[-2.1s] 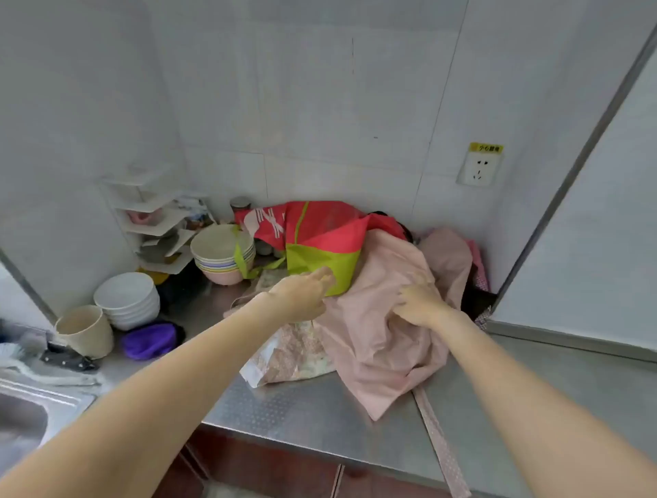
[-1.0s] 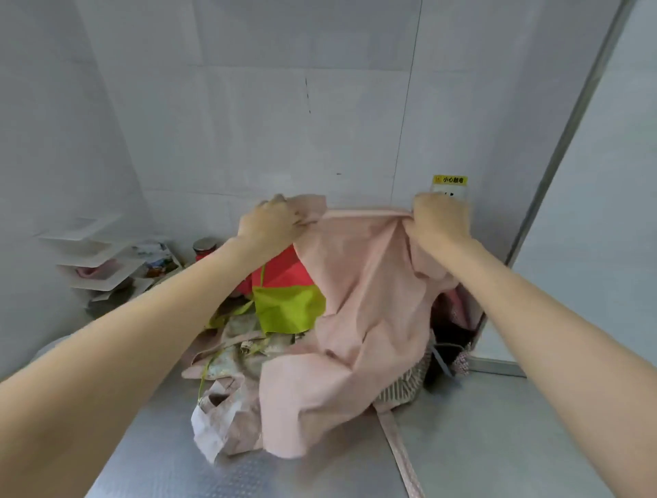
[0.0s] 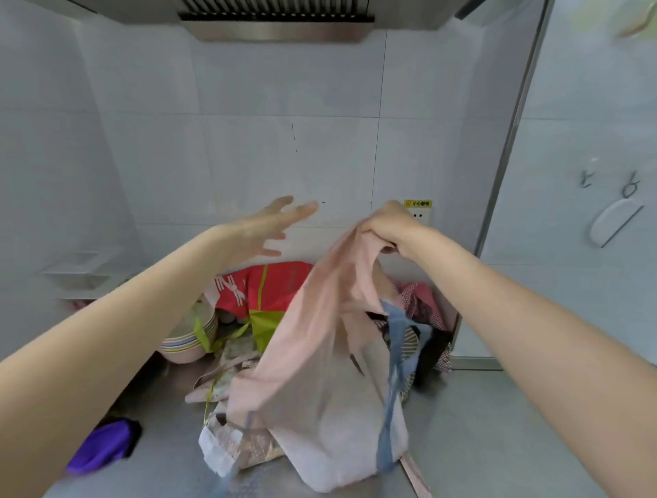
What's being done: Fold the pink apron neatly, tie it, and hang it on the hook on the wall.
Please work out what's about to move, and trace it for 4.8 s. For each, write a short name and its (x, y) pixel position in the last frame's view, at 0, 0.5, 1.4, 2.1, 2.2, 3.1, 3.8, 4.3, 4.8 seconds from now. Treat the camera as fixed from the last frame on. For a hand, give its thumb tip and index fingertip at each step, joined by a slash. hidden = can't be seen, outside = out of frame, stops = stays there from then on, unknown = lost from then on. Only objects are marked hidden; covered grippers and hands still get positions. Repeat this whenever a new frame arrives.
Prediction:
pink apron with blue straps: (331, 370) (326, 371) (346, 380) (424, 497) outside outside (424, 482) (377, 355) (353, 397)
left hand: (318, 207)/(301, 199) (301, 245)/(304, 250) (291, 205)/(281, 220) unknown
right hand: (362, 230)/(365, 229) (329, 292)/(334, 239) (473, 208)/(466, 222) unknown

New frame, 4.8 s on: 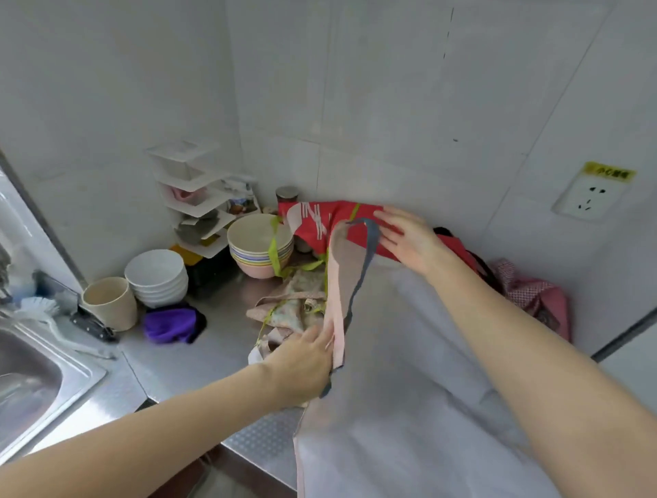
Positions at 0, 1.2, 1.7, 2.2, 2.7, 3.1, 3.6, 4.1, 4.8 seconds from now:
pink apron with blue straps: (421, 400) outside (355, 462) (318, 435) (398, 425) (326, 397) (335, 425) (566, 417) (399, 415)
left hand: (327, 368)/(326, 341) (386, 424)/(380, 402) (340, 309)/(359, 306) (309, 225)/(324, 233) (317, 236)/(323, 239) (294, 252)/(309, 246) (309, 274)/(297, 256) (436, 330)/(424, 331) (281, 377)/(286, 375)
right hand: (379, 225)/(377, 210) (396, 377)/(407, 380) (454, 329)/(432, 306) (415, 314)/(442, 306) (454, 203)/(476, 195) (477, 186)/(492, 179) (460, 278)/(457, 277) (566, 120)/(554, 114) (359, 359)/(386, 313)

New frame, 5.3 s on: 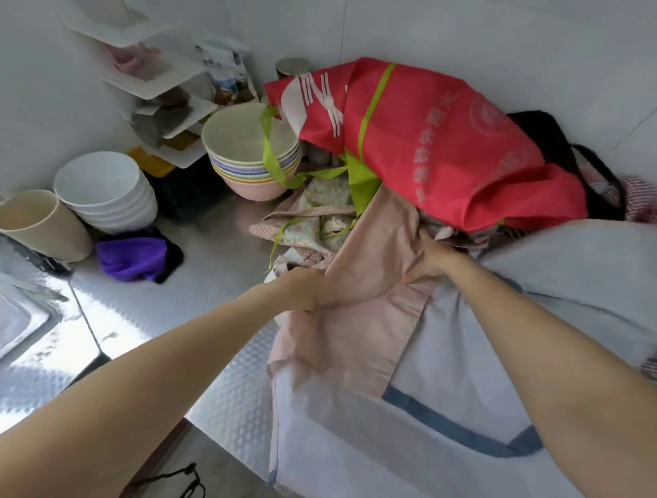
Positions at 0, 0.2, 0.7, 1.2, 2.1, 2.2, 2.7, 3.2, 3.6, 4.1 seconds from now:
pink apron with blue straps: (452, 365) (454, 370) (461, 405) (444, 416) (444, 430) (441, 438) (458, 410) (424, 374) (417, 376) (423, 378)
left hand: (315, 300)/(325, 297) (301, 316)/(302, 292) (269, 338)/(280, 293) (257, 362)/(280, 322) (241, 400)/(287, 393) (260, 403)/(289, 397) (292, 328)/(273, 349) (258, 355)/(254, 346) (238, 348)/(233, 351) (349, 386)/(388, 377)
right hand: (402, 282)/(424, 225) (402, 285)/(419, 233) (382, 348)/(404, 314) (377, 417)/(395, 377) outside/(321, 474) outside/(325, 468) outside/(473, 481) (522, 414)/(504, 397) (499, 429)/(491, 411) outside

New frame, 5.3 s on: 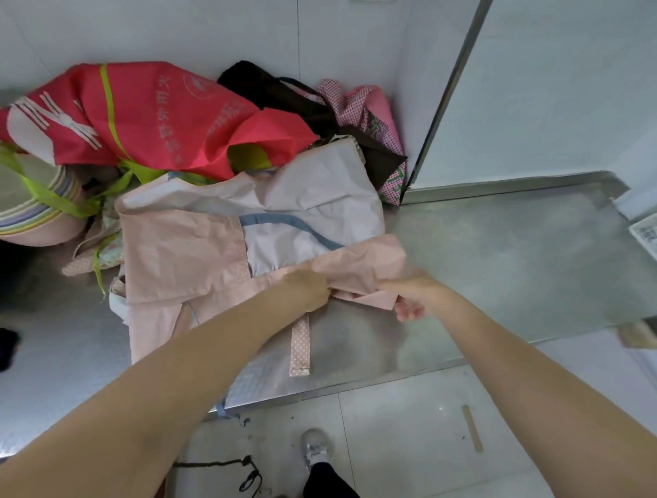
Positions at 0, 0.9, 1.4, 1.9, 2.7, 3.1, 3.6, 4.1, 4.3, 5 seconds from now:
pink apron with blue straps: (262, 257) (277, 277) (274, 274) (266, 263) (289, 275) (299, 265) (297, 270) (289, 278) (289, 280) (297, 290)
left hand: (325, 281)/(319, 278) (333, 318)/(341, 287) (337, 304)/(329, 279) (368, 321)/(362, 284) (305, 326)/(318, 299) (190, 325)/(193, 317) (131, 333)/(114, 338) (155, 401)/(162, 390) (141, 352)/(139, 349) (194, 205)/(201, 162)
right hand: (374, 287)/(386, 293) (417, 299)/(427, 304) (412, 271)/(422, 273) (418, 301)/(421, 301) (373, 327)/(359, 280) (258, 356)/(232, 322) (244, 334)/(223, 302) (198, 329)/(186, 327) (231, 350)/(224, 315) (256, 226)/(247, 198)

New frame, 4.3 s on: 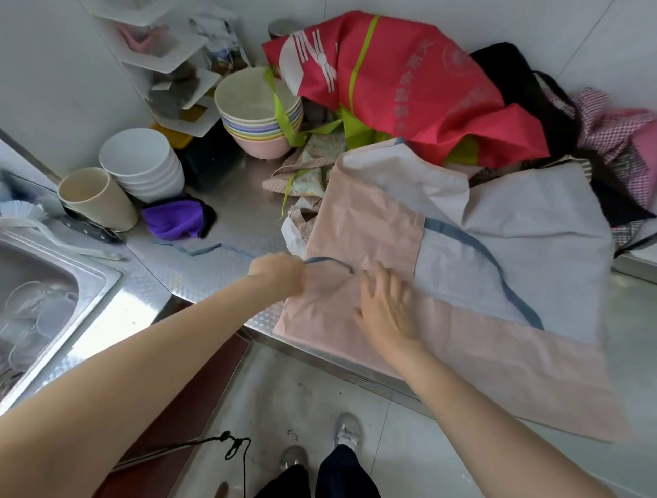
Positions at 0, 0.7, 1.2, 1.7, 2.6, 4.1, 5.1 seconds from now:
pink apron with blue straps: (447, 285) (451, 299) (452, 319) (457, 344) (462, 355) (481, 335) (493, 312)
left hand: (297, 278)/(294, 274) (397, 174)/(425, 136) (365, 233)/(390, 232) (343, 298)/(350, 265) (453, 258)/(467, 242) (385, 190)/(379, 193) (405, 201)/(407, 201)
right hand: (359, 317)/(366, 283) (439, 218)/(441, 186) (505, 237)/(494, 235) (550, 296)/(544, 281) (608, 286)/(611, 272) (565, 255)/(554, 251) (513, 226)/(516, 221)

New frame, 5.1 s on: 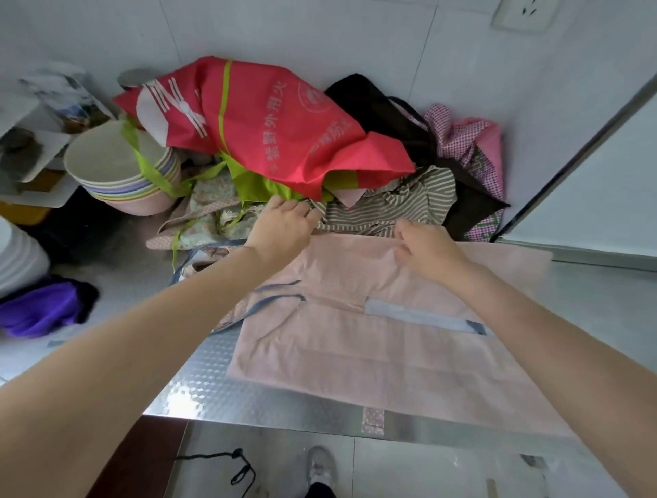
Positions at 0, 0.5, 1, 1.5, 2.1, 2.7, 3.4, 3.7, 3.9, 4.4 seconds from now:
pink apron with blue straps: (395, 329) (393, 348) (399, 366) (402, 361) (300, 320) (239, 294) (235, 296) (225, 314) (222, 318) (213, 305)
left hand: (291, 240)/(294, 239) (267, 366)/(274, 357) (265, 386)/(260, 372) (305, 369)/(320, 305) (217, 168)/(207, 136) (199, 314)/(205, 316) (188, 376)/(184, 354) (191, 387)/(183, 386) (192, 412)/(199, 413) (185, 405)/(194, 400)
right hand: (396, 242)/(397, 236) (398, 362)/(393, 356) (354, 378)/(365, 375) (344, 351)/(357, 296) (288, 276)/(304, 263) (242, 255)/(253, 246) (284, 354)/(294, 310) (280, 381)/(268, 350) (290, 384)/(269, 391) (276, 379)/(266, 391)

